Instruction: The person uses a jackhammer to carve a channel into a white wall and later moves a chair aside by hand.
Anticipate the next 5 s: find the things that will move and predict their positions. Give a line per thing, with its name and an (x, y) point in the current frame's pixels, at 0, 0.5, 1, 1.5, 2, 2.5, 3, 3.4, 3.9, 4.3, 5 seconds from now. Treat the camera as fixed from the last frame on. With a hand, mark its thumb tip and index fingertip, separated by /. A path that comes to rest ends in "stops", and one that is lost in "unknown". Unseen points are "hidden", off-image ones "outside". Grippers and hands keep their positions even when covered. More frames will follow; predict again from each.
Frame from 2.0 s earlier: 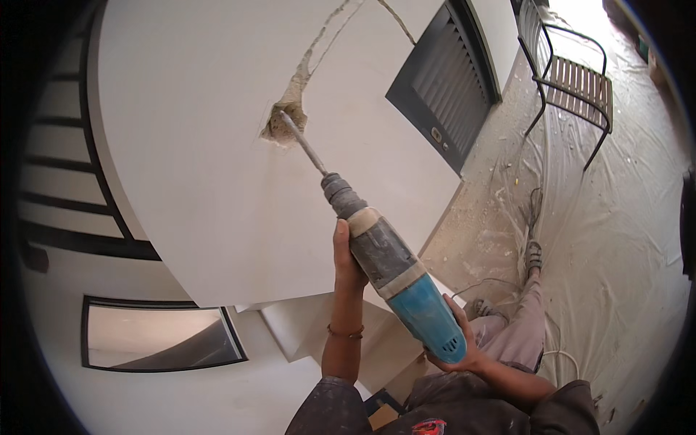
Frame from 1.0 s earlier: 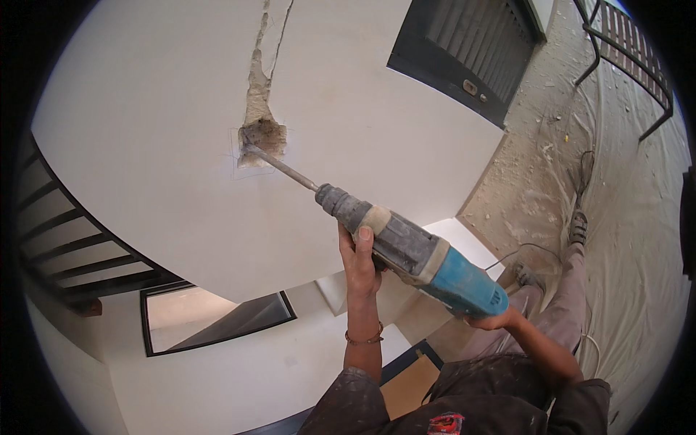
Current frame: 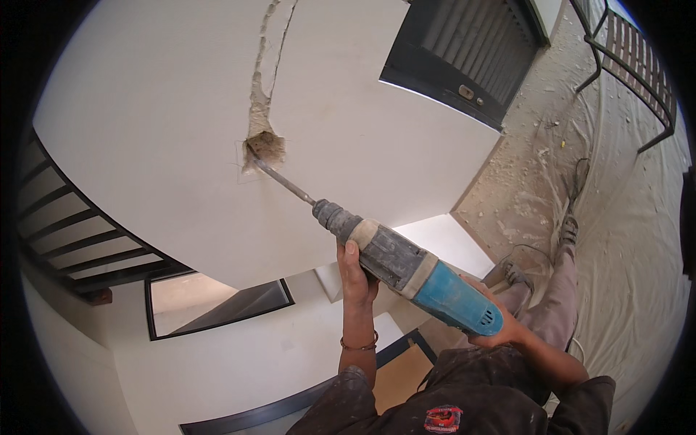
teal and grey jackhammer: (402, 269) (400, 268) (400, 253) (414, 254) (414, 257) (414, 199) (412, 241) (436, 240) (420, 175) (404, 89) (395, 58)
left hand: (345, 241)/(361, 223) (335, 242)/(357, 223) (335, 236)/(358, 214) (335, 229)/(359, 209) (354, 239)/(381, 213) (342, 192)/(366, 172) (354, 230)/(376, 198) (383, 229)/(395, 200) (354, 161)/(373, 141) (333, 97)/(360, 97) (328, 81)/(353, 93)
right hand: (470, 343)/(462, 279) (490, 370)/(481, 283) (509, 375)/(499, 270) (508, 360)/(500, 293) (501, 357)/(500, 276) (529, 325)/(524, 248) (484, 320)/(485, 254) (508, 319)/(516, 258) (543, 283)/(535, 228) (592, 127)/(556, 106) (571, 42)/(523, 42)

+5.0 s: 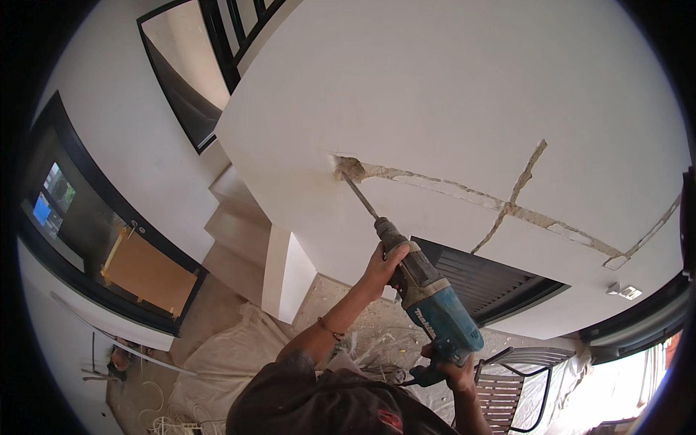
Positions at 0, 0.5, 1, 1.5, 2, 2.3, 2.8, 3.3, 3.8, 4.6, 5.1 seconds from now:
teal and grey jackhammer: (420, 279) (426, 258) (412, 277) (374, 291) (338, 300) (306, 305) (295, 294) (286, 278) (269, 247) (301, 270) (318, 288)
left hand: (405, 244)/(400, 240) (414, 222)/(410, 226) (396, 246)/(402, 247) (362, 253)/(378, 261) (329, 258)/(347, 272) (302, 263)/(317, 281) (302, 254)/(317, 275) (297, 240)/(313, 263) (284, 216)/(300, 237) (310, 232)/(322, 254) (322, 244)/(336, 262)
right hand: (439, 364)/(437, 340) (450, 343)/(448, 324) (421, 369)/(426, 344) (368, 383)/(400, 350) (301, 381)/(337, 361) (266, 372)/(287, 360) (247, 351)/(280, 354) (231, 331)/(256, 330) (208, 306)/(247, 301) (247, 337)/(293, 332) (266, 352)/(310, 348)

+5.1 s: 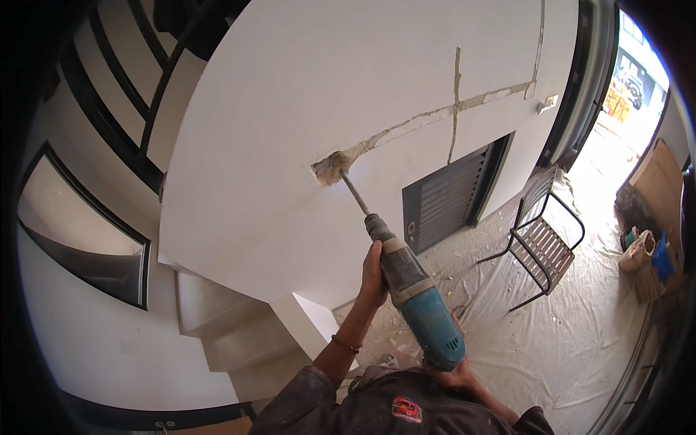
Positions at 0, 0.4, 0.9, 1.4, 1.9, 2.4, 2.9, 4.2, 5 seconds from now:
teal and grey jackhammer: (405, 274) (409, 274) (432, 260) (439, 266) (438, 272) (433, 273) (427, 278) (431, 265) (417, 283)
left hand: (371, 240)/(393, 244) (378, 243)/(395, 244) (398, 239)/(411, 238) (410, 237)/(411, 235) (405, 243)/(409, 242) (401, 246)/(406, 244) (399, 249)/(399, 246) (391, 232)/(403, 231) (396, 250)/(392, 241)
right hand: (426, 365)/(447, 320) (438, 353)/(447, 310) (500, 346)/(494, 285) (496, 333)/(489, 291) (489, 342)/(486, 295) (483, 345)/(484, 297) (471, 352)/(475, 304) (487, 339)/(487, 293) (450, 360)/(450, 332)

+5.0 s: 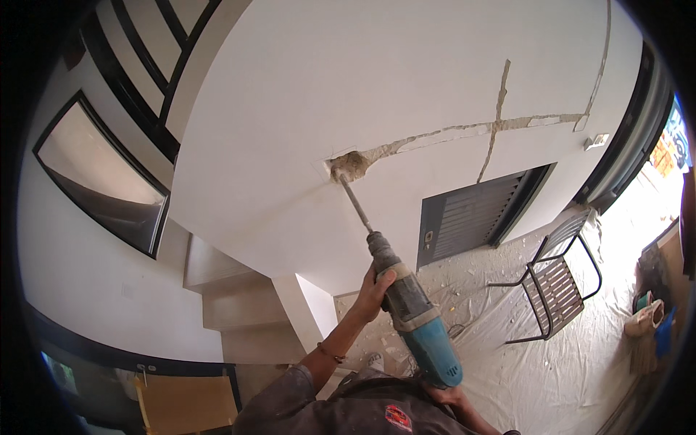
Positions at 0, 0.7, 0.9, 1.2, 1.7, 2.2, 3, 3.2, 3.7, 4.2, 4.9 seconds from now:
teal and grey jackhammer: (410, 303) (446, 257) (459, 244) (473, 229) (479, 234) (477, 210) (448, 261) (448, 289) (391, 311) (364, 320) (357, 376)
left hand: (391, 270)/(394, 257) (416, 224)/(424, 224) (436, 211)/(435, 211) (452, 202)/(445, 208) (454, 205)/(453, 206) (453, 189)/(448, 197) (421, 234)/(429, 233) (425, 258)/(437, 253) (374, 274)/(391, 272) (349, 285)/(368, 286) (361, 348)/(372, 360)
right hand: (424, 384)/(432, 357) (493, 353)/(494, 333) (514, 323)/(508, 301) (531, 287)/(516, 266) (532, 304)/(521, 281) (544, 265)/(527, 243) (483, 347)/(481, 332) (469, 376)/(471, 351) (392, 394)/(417, 363) (352, 401)/(388, 372) (362, 429)/(388, 408)

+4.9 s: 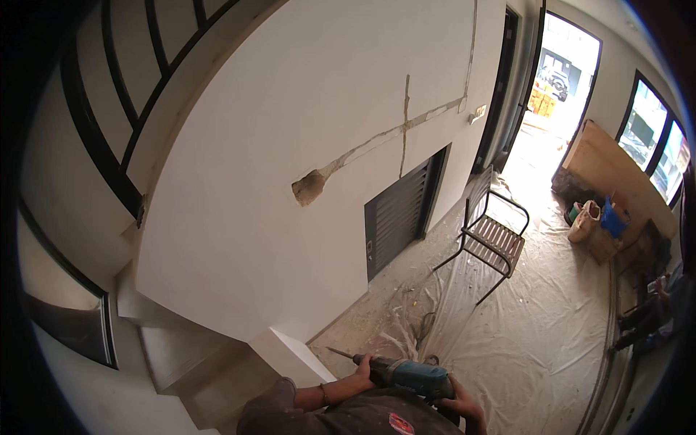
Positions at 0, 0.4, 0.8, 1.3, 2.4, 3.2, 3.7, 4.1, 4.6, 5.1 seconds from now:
teal and grey jackhammer: (391, 372) (387, 372) (401, 362) (445, 330) (433, 237) (438, 230) (446, 210) (431, 215) (444, 215) (425, 209)
left hand: (375, 351)/(390, 357) (371, 373)/(369, 356) (395, 362)/(380, 342) (412, 325)/(424, 323) (402, 220)/(415, 217) (407, 218)/(418, 215) (409, 201)/(421, 198) (398, 205)/(411, 202) (411, 203)/(422, 200) (401, 196)/(409, 196)
right hand: (437, 403)/(439, 377) (419, 396)/(421, 363) (434, 389)/(427, 352) (496, 341)/(480, 318) (489, 295)/(481, 250) (499, 277)/(483, 242) (509, 256)/(490, 216) (496, 260)/(475, 227) (505, 260)/(486, 227) (492, 255)/(469, 229)

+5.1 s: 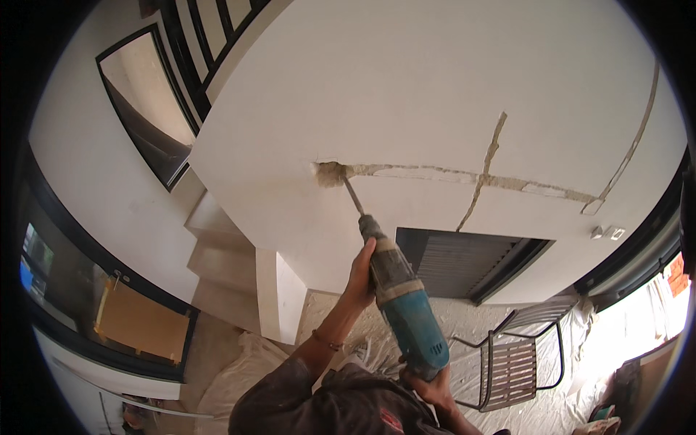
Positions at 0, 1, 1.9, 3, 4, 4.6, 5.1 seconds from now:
teal and grey jackhammer: (394, 273) (398, 277) (413, 266) (449, 261) (440, 272) (457, 279) (440, 279)
left hand: (372, 240)/(391, 248) (374, 241)/(394, 247) (385, 233)/(409, 240) (417, 225)/(438, 231) (413, 238)/(430, 244) (430, 244)/(444, 250) (414, 241)/(431, 247)
right hand: (409, 378)/(429, 335) (412, 374)/(435, 331) (440, 368)/(460, 315) (480, 364)/(491, 318) (465, 374)/(476, 330) (481, 374)/(481, 354) (457, 374)/(482, 323)

